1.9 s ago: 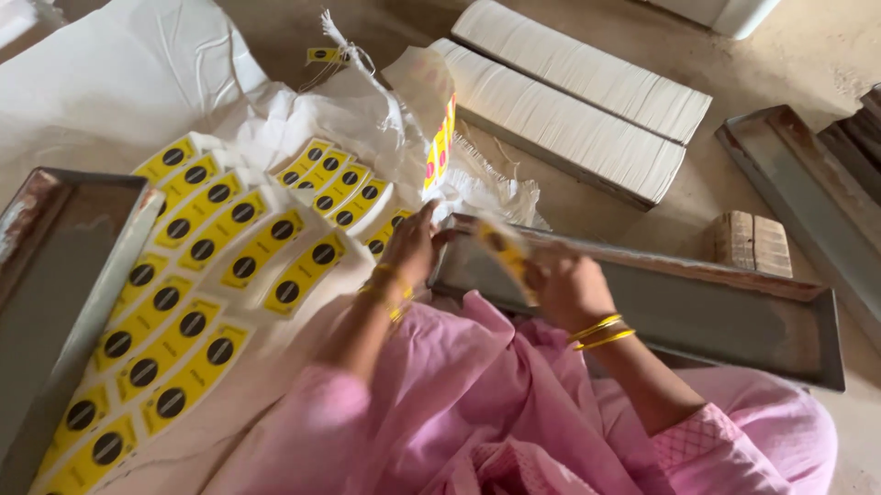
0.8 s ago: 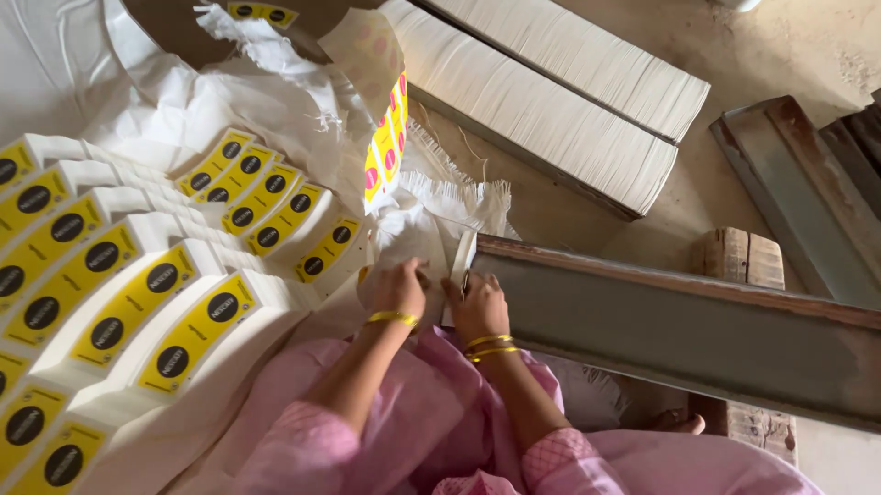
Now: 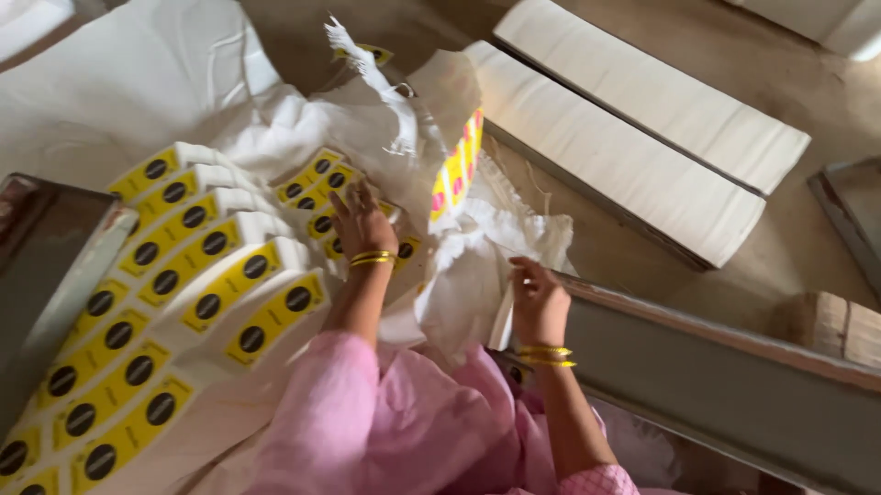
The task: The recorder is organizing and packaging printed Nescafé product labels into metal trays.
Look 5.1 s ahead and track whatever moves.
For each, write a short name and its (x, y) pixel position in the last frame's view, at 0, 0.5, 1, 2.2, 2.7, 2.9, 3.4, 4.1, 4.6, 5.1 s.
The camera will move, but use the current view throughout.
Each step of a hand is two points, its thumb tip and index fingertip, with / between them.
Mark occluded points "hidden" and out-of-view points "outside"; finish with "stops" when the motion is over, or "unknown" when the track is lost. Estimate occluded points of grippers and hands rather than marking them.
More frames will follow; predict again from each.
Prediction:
bundle of yellow Nescafé labels: hidden (296, 181) (296, 181) (302, 182) (295, 184) (294, 178) (366, 95) (310, 476) outside outside
left hand: (390, 214)/(362, 179) (361, 203)/(334, 171) (209, 202)/(190, 186) (247, 203)/(207, 174) (244, 202)/(195, 177) (246, 201)/(198, 175) (260, 203)/(220, 178) (313, 448)/(318, 435) (320, 453)/(333, 425) outside/(310, 494)
right hand: (513, 272)/(513, 262) (407, 191)/(394, 201) (310, 142)/(345, 170) (325, 164)/(350, 176) (322, 164)/(347, 175) (314, 162)/(341, 167) (376, 55)/(413, 72) (419, 371)/(414, 353) (383, 438)/(398, 412) (392, 467)/(384, 453)

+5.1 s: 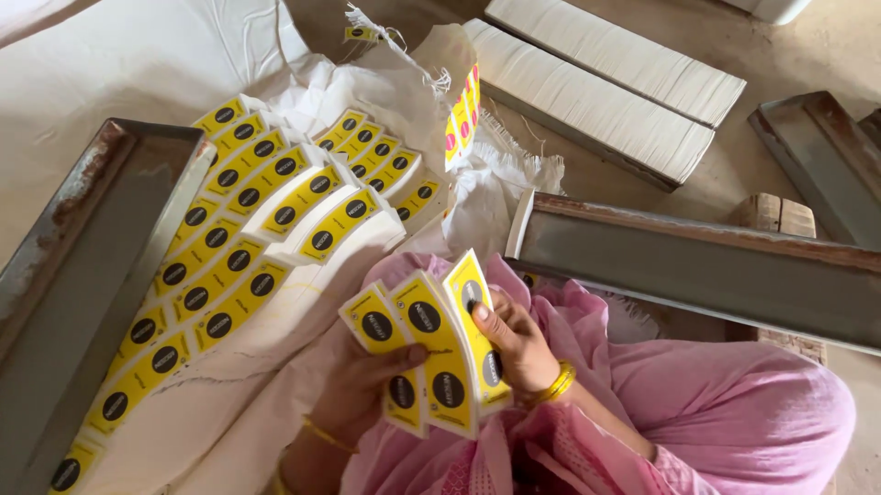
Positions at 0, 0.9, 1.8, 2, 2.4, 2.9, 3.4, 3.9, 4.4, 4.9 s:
bundle of yellow Nescafé labels: (432, 352) (519, 280) (538, 269) (517, 280) (523, 285) (418, 304) (422, 308) (426, 310) (398, 314) (369, 322)
left hand: (418, 350)/(419, 322) (509, 280)/(498, 266) (482, 272)/(471, 269) (460, 259)/(455, 275) (498, 290)/(485, 266) (389, 331)/(362, 287) (397, 350)/(390, 303) (400, 289)/(393, 274) (382, 298)/(379, 287) (316, 328)/(339, 310)
right hand: (475, 309)/(463, 307) (539, 270)/(519, 263) (542, 278)/(543, 267) (550, 279)/(546, 271) (511, 298)/(507, 277) (437, 332)/(431, 290) (441, 345)/(443, 297) (479, 299)/(455, 275) (407, 351)/(394, 291) (413, 339)/(400, 300)

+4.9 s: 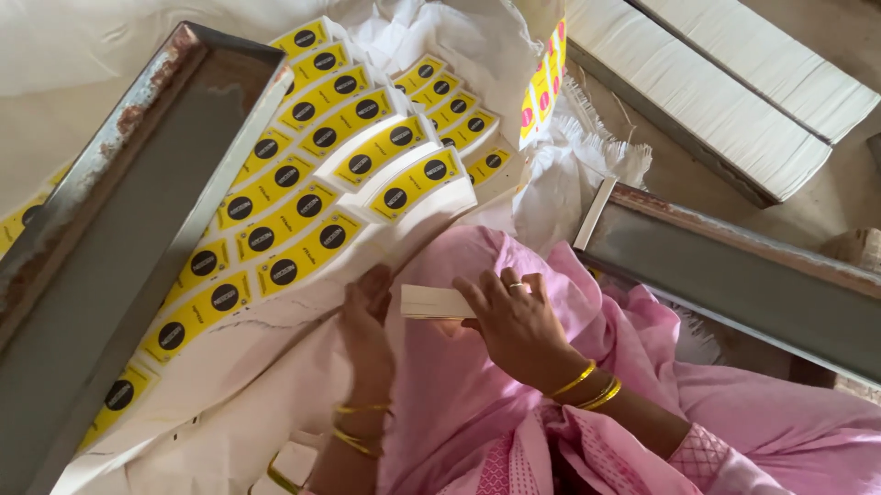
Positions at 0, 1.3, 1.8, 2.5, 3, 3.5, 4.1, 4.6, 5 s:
bundle of yellow Nescafé labels: (443, 302) (625, 226) (594, 222) (582, 209) stops
bundle of yellow Nescafé labels: hidden hidden hidden hidden (411, 79) (411, 79) (403, 80) (394, 70) (408, 79)
left hand: (364, 286)/(388, 271) (605, 192)/(613, 169) (579, 245)/(601, 197) (583, 254)/(614, 205) (451, 121)/(433, 91) (444, 111)/(431, 91) (362, 80)/(329, 51) (343, 77)/(308, 51) (348, 74)/(315, 50)
right hand: (467, 321)/(462, 278) (625, 222)/(645, 231) (613, 207)/(613, 206) (607, 199)/(602, 191) (603, 180)/(604, 172) (505, 132)/(485, 140) (412, 66)/(430, 86) (387, 78)/(405, 95) (410, 71)/(423, 79)

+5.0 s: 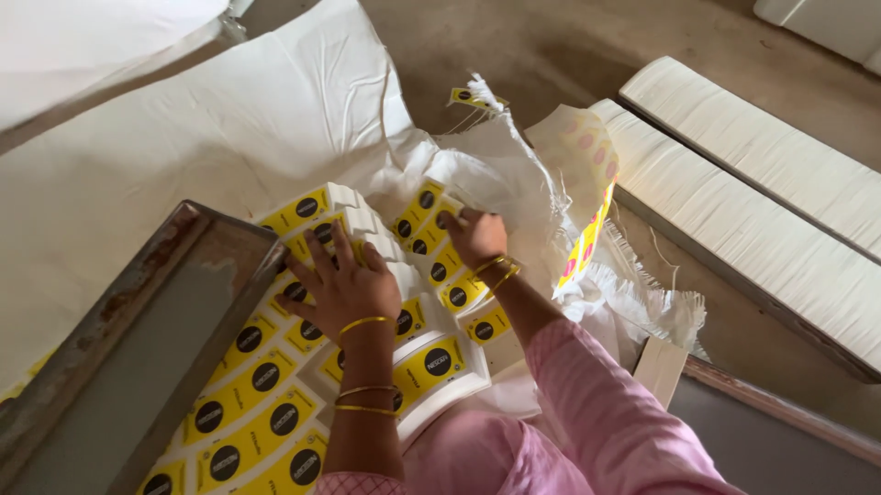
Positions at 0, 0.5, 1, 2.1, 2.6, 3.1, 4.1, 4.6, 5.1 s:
bundle of yellow Nescafé labels: (435, 237) (436, 229) (567, 200) outside outside outside outside outside outside
left hand: (365, 246)/(331, 220) (369, 245)/(334, 220) (376, 253)/(342, 224) outside outside outside outside outside outside
right hand: (438, 215)/(453, 219) (440, 209)/(451, 212) (603, 160)/(607, 164) outside outside outside outside outside outside

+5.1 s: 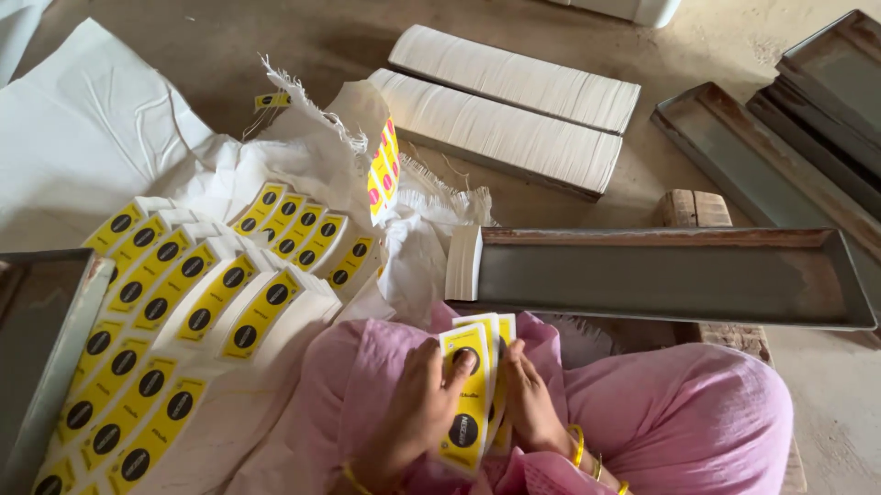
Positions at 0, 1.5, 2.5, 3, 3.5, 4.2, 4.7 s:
bundle of yellow Nescafé labels: (471, 388) (357, 415) (345, 426) (337, 424) (345, 410) (511, 268) (493, 269)
left hand: (460, 358)/(452, 350) (310, 449)/(297, 409) (320, 392)/(314, 366) (276, 447)/(299, 405) (329, 421)/(325, 390) (482, 266)/(478, 252) (491, 307)/(484, 260)
right hand: (514, 350)/(500, 342) (390, 425)/(363, 393) (349, 458)/(340, 393) (369, 437)/(342, 396) (371, 428)/(354, 385) (498, 271)/(519, 276) (502, 253)/(502, 254)

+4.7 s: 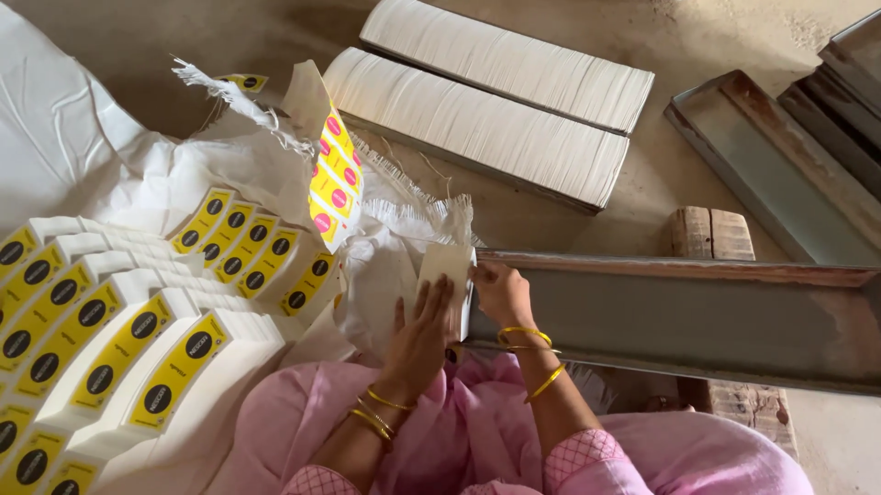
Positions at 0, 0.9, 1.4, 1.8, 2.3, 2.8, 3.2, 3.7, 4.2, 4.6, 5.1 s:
bundle of yellow Nescafé labels: (456, 292) (457, 294) (453, 291) (451, 288) (454, 289) (432, 287) (405, 284) stops
bundle of yellow Nescafé labels: hidden hidden hidden hidden hidden (192, 228) (192, 228) (192, 228) (208, 234) (188, 237) (229, 234)
left hand: (454, 335)/(445, 281) (454, 353)/(449, 278) (427, 335)/(467, 300) (431, 331)/(465, 301) (457, 315)/(444, 265) (402, 260)/(399, 236) (273, 250)/(243, 230) (254, 258)/(204, 228) (129, 280)/(108, 261) (61, 260)/(20, 249) (58, 255)/(13, 240)
right hand: (471, 268)/(474, 268) (469, 270)/(468, 266) (464, 267)/(466, 262) (462, 266)/(464, 264) (455, 274)/(463, 254) (451, 274)/(460, 246) (440, 261)/(440, 243) (290, 227)/(289, 240) (196, 212)/(238, 225) (178, 231)/(222, 220) (226, 211)/(259, 205)

